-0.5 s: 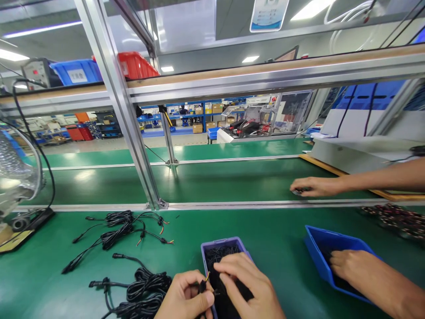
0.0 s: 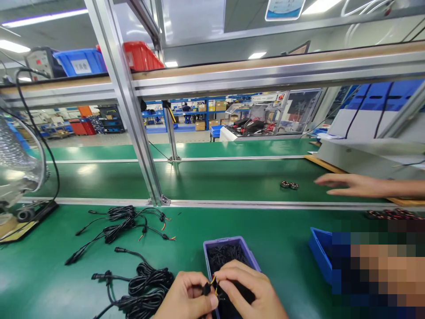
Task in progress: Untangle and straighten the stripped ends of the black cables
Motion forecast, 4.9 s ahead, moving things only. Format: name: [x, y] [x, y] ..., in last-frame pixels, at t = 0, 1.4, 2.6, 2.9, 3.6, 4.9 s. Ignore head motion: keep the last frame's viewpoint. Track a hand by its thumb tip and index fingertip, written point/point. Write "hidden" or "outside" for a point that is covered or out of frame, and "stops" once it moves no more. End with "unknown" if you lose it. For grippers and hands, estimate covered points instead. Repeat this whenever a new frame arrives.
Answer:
black cable with stripped ends: [207, 289] [207, 282] [209, 270] [210, 270] [216, 279] [218, 283]
left hand: [221, 295]/[211, 299] [215, 296]/[206, 281] [221, 260]/[213, 268] [217, 263]/[213, 271] [224, 274]/[218, 282] [227, 278]/[219, 286]
right hand: [220, 278]/[213, 283] [225, 285]/[220, 296] [235, 252]/[230, 264] [233, 257]/[229, 270] [229, 263]/[225, 273] [230, 267]/[229, 282]

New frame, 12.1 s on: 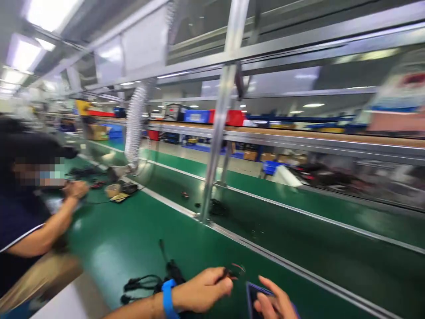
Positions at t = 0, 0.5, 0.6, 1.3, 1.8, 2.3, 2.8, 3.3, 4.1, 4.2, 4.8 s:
black cable with red and yellow stripped ends: [230, 273] [260, 279] [259, 279] [264, 292] [267, 304] [265, 299] [271, 296] [257, 292] [261, 291] [258, 292] [260, 295]
left hand: [236, 278]/[237, 295] [257, 282]/[265, 289] [261, 289]/[266, 295] [275, 306]/[276, 306] [275, 314]/[275, 308] [281, 311]/[281, 310] [301, 311]/[279, 315] [283, 295]/[272, 304] [284, 302]/[274, 307] [284, 305]/[274, 309] [281, 310]/[271, 313]

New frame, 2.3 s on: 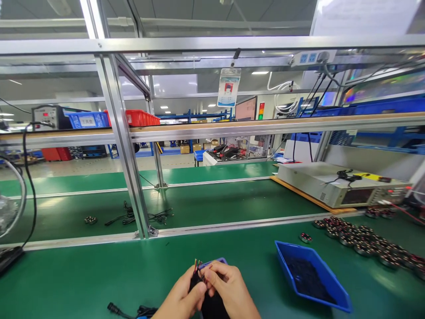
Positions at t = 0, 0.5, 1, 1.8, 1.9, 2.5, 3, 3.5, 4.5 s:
left hand: [206, 278]/[211, 273] [212, 268]/[206, 282] [206, 262]/[206, 273] [207, 267]/[203, 277] [208, 269]/[204, 279] [209, 275]/[204, 283] stops
right hand: [200, 268]/[200, 283] [208, 258]/[204, 268] [214, 281]/[211, 290] [213, 270]/[210, 270] [214, 270]/[210, 268] [224, 267]/[222, 274] [223, 268]/[222, 276] stops

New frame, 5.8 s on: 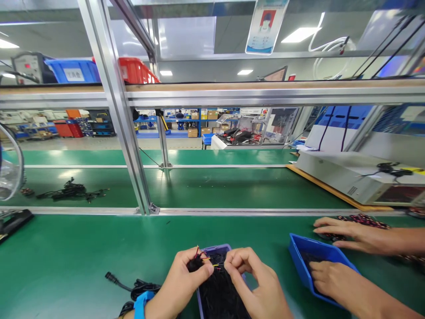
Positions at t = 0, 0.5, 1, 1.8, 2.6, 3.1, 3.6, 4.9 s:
left hand: [213, 261]/[206, 270] [214, 261]/[206, 272] [218, 267]/[212, 275] [217, 266]/[211, 273] [215, 262]/[212, 269] [213, 270]/[208, 262] [217, 266]/[209, 263] [215, 255]/[210, 262]
right hand: [228, 259]/[232, 271] [227, 259]/[232, 272] [223, 262]/[226, 273] [224, 259]/[220, 262] [223, 262]/[211, 261] [218, 267]/[213, 270] [219, 298]/[227, 317] [219, 263]/[212, 265]

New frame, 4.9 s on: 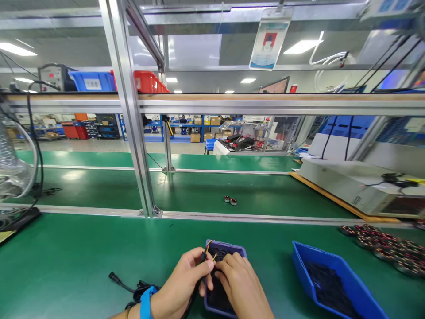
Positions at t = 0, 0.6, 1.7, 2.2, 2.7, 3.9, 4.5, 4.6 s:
left hand: [219, 258]/[213, 266] [218, 257]/[210, 263] [223, 258]/[215, 267] [222, 262]/[214, 269] [226, 261]/[216, 269] stops
right hand: [221, 269]/[214, 270] [230, 256]/[221, 256] [227, 257]/[222, 260] [230, 257]/[226, 259] stops

